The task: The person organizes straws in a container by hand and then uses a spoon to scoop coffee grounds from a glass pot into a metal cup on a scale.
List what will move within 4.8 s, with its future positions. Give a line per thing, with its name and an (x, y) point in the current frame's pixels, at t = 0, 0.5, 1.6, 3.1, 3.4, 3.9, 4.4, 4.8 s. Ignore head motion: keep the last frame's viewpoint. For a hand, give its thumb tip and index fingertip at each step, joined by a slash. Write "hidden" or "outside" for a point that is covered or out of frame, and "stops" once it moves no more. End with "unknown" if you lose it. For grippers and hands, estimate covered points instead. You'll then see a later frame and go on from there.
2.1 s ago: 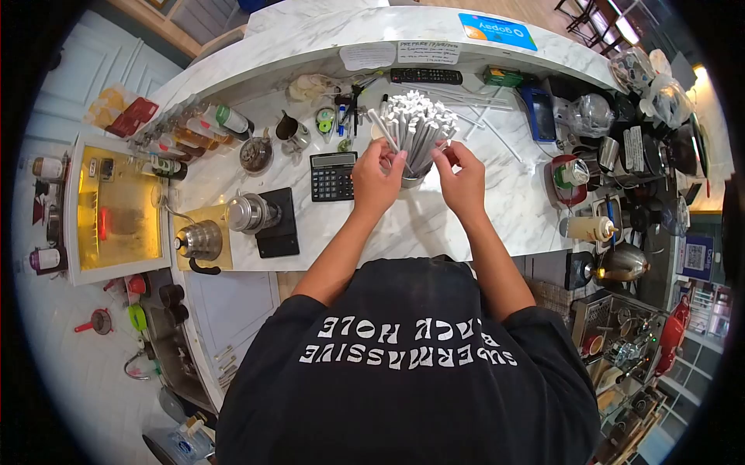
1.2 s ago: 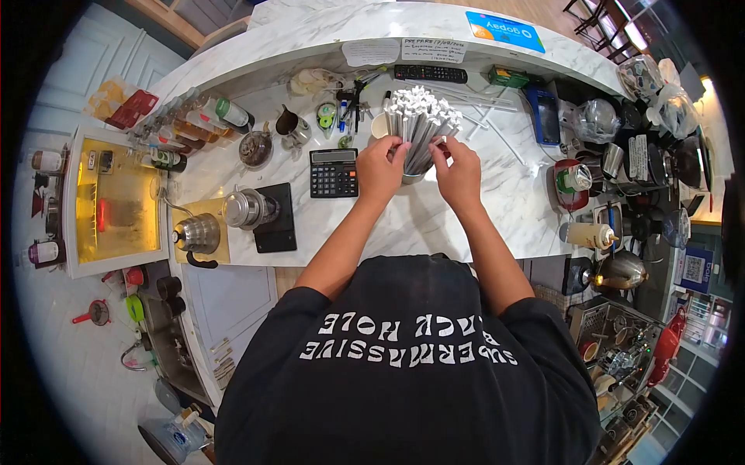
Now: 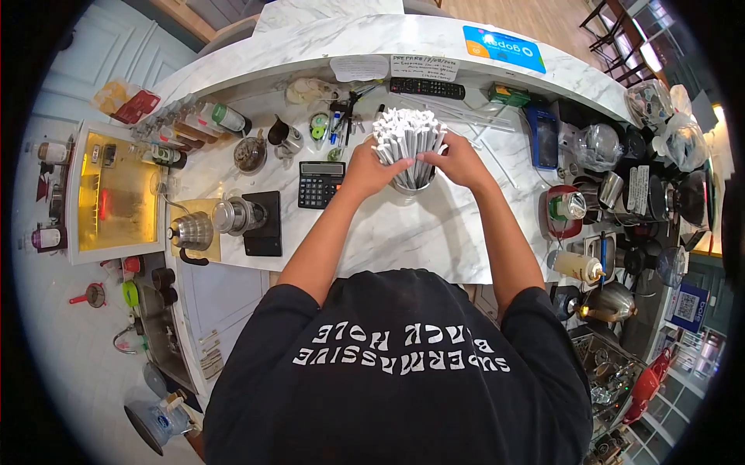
bundle of wrapped straws: (407, 144) (407, 165) (408, 174) stops
metal straw holder: (409, 185) (405, 205) stops
wrapped straw: (498, 163) (498, 163) (491, 149) (490, 203) (486, 219) (488, 228) (512, 208) (492, 212)
wrapped straw: (484, 130) (484, 130) (484, 130) (458, 209) (453, 217) (462, 217) (481, 204) (397, 222)
left hand: (410, 159)/(397, 138) (406, 183)/(397, 154) (413, 247)/(401, 233) (446, 234)/(439, 232) (438, 243)/(432, 239) (459, 233)/(450, 229) (461, 236)/(455, 232) (407, 245)/(403, 240)
right hand: (419, 157)/(421, 137) (419, 182)/(430, 174) (502, 168)/(507, 160) (495, 232)/(494, 229) (491, 246)/(490, 242) (489, 258)/(490, 254) (498, 242)/(498, 239) (461, 220)/(465, 217)

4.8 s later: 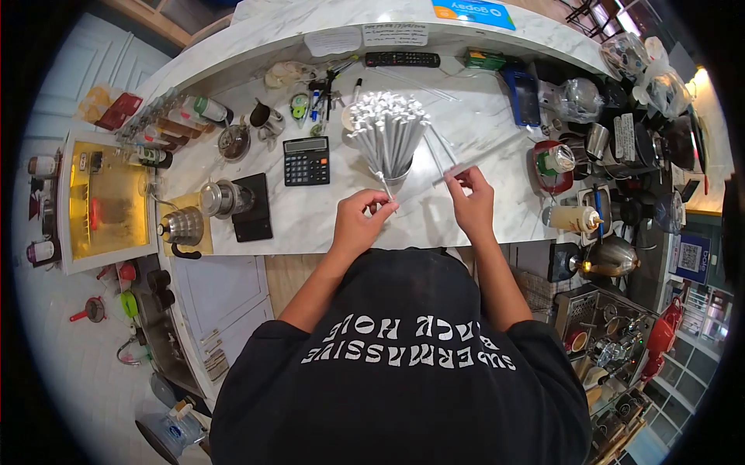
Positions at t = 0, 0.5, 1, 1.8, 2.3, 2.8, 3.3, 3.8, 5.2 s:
wrapped straw: (477, 159) (407, 146) hidden hidden hidden hidden hidden hidden hidden
wrapped straw: (383, 183) (338, 176) (386, 137) hidden hidden hidden hidden hidden hidden
wrapped straw: (442, 143) (442, 143) (442, 143) hidden hidden hidden hidden (427, 124) (466, 158)
left hand: (396, 203)/(391, 199) (356, 186)/(353, 175) (387, 162)/(379, 146) (391, 125)/(392, 101) (392, 133)/(389, 100) (398, 138)/(400, 112) (392, 137)/(389, 114) (358, 207)/(344, 192) (447, 194)/(441, 195)
right hand: (447, 173)/(451, 171) (405, 159)/(412, 146) (429, 173)/(436, 160) (406, 140)/(419, 104) (405, 146)/(415, 111) (412, 146)/(419, 113) (415, 147)/(423, 114) (448, 144)/(453, 137) (476, 184)/(477, 176)

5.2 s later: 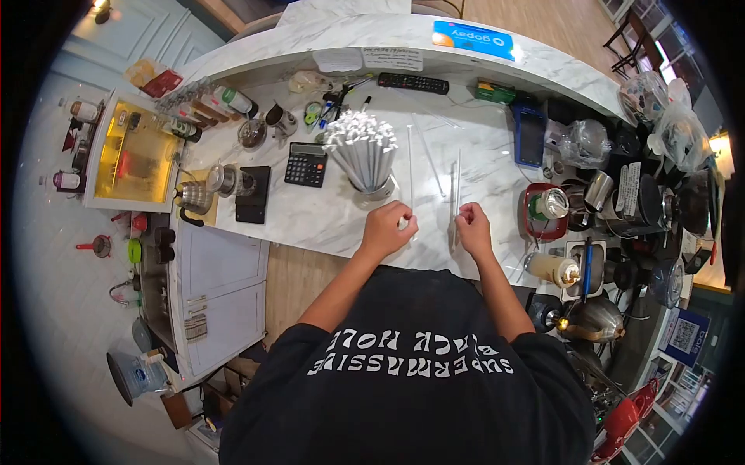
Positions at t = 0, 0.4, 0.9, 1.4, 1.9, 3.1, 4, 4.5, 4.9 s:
wrapped straw: (456, 188) (431, 164) (384, 162) hidden hidden hidden hidden hidden hidden
wrapped straw: (411, 169) (334, 188) (319, 166) (349, 154) hidden hidden hidden hidden hidden
wrapped straw: (430, 159) hidden hidden hidden hidden hidden (425, 141) (466, 142) (488, 143)
left hand: (412, 216)/(407, 216) (356, 221)/(350, 220) (332, 196)/(328, 194) (350, 174)/(344, 170) (331, 157)/(322, 137) (344, 142)/(343, 133) (358, 152)/(352, 133) (450, 152)/(452, 138) (447, 124)/(450, 116)
right hand: (457, 215)/(461, 207) (406, 187)/(410, 175) (382, 176)/(389, 164) (400, 188)/(411, 178) (390, 155)/(400, 131) (378, 158)/(375, 142) (431, 174)/(440, 171) (464, 177)/(467, 179) (482, 178)/(481, 179)

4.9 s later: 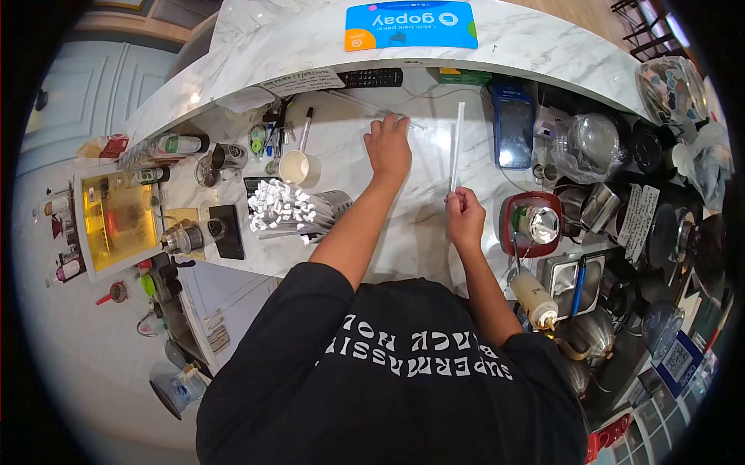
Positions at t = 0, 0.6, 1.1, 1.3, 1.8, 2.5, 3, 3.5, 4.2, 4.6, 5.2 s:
bundle of wrapped straws: (289, 209) (289, 209) (289, 209) (289, 209) (289, 209) (289, 209) (284, 219) (282, 217) (281, 221) (279, 222) (294, 213)
wrapped straw: (456, 149) (470, 154) (439, 211) (401, 222) (321, 219) (301, 262) hidden hidden hidden hidden hidden
wrapped straw: (390, 117) (425, 176) (343, 307) (278, 308) (235, 296) (257, 244) hidden hidden hidden hidden hidden
left hand: (403, 130)/(406, 117) (426, 181)/(434, 174) (345, 295)/(339, 296) (289, 304)/(279, 308) (236, 289)/(221, 290) (266, 237)/(257, 229) (263, 237)/(253, 230) (264, 234)/(254, 226) (264, 224)/(261, 215) (269, 233)/(260, 225) (288, 237)/(262, 192)
right hand: (453, 191)/(453, 190) (462, 196)/(463, 193) (420, 227)/(426, 220) (372, 247)/(377, 241) (314, 239)/(318, 225) (298, 248)/(297, 237) (297, 236)/(295, 218) (299, 234)/(290, 220) (302, 236)/(294, 223) (306, 231)/(299, 217) (322, 229)/(331, 201)

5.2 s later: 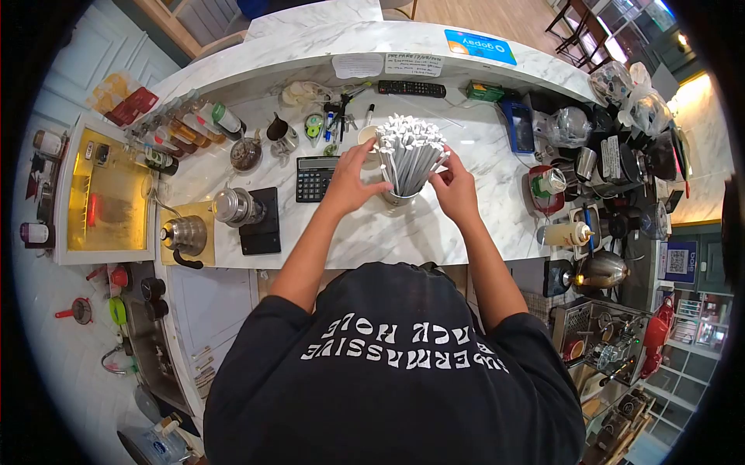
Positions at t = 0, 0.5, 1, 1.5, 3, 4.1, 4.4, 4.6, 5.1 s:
wrapped straw: (438, 114) (438, 114) (438, 114) (430, 105) (429, 164) (424, 163) (418, 168) (414, 169) (411, 161)
left hand: (390, 182)/(371, 136) (406, 168)/(391, 147) (389, 212)/(359, 176) (362, 214)/(354, 205) stops
right hand: (432, 168)/(442, 143) (427, 161)/(427, 145) (450, 152)/(446, 139) (438, 121)/(434, 109) (416, 172)/(424, 156) (410, 173)/(414, 172) (408, 178)/(411, 176) (410, 178)/(413, 176) (411, 171)/(414, 168)

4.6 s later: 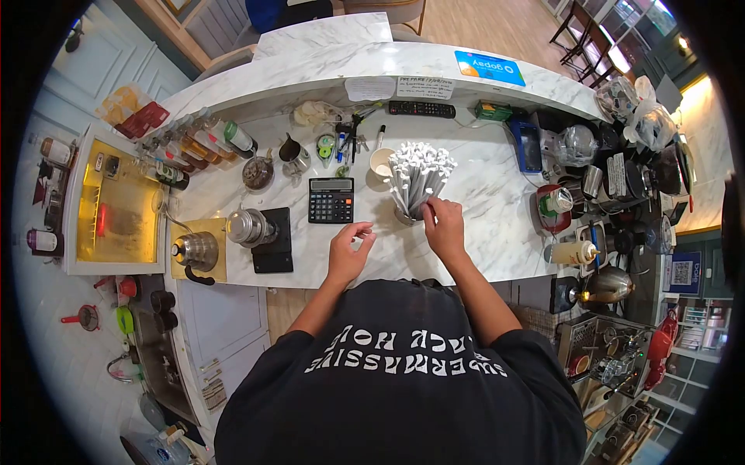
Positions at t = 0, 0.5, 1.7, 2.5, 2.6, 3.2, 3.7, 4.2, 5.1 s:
left hand: (372, 233)/(369, 222) (376, 232)/(373, 220) (410, 211)/(399, 164) (420, 203)/(401, 168) (417, 201)/(400, 170) (416, 201)/(405, 156) (411, 199)/(403, 166) (408, 196)/(405, 149) (415, 198)/(405, 176)
right hand: (422, 203)/(425, 201) (423, 196)/(426, 193) (432, 204)/(443, 163) (453, 208)/(456, 175) (448, 208)/(453, 175) (436, 198)/(440, 160) (434, 200)/(440, 168) (434, 199)/(447, 158) (433, 198)/(435, 166)

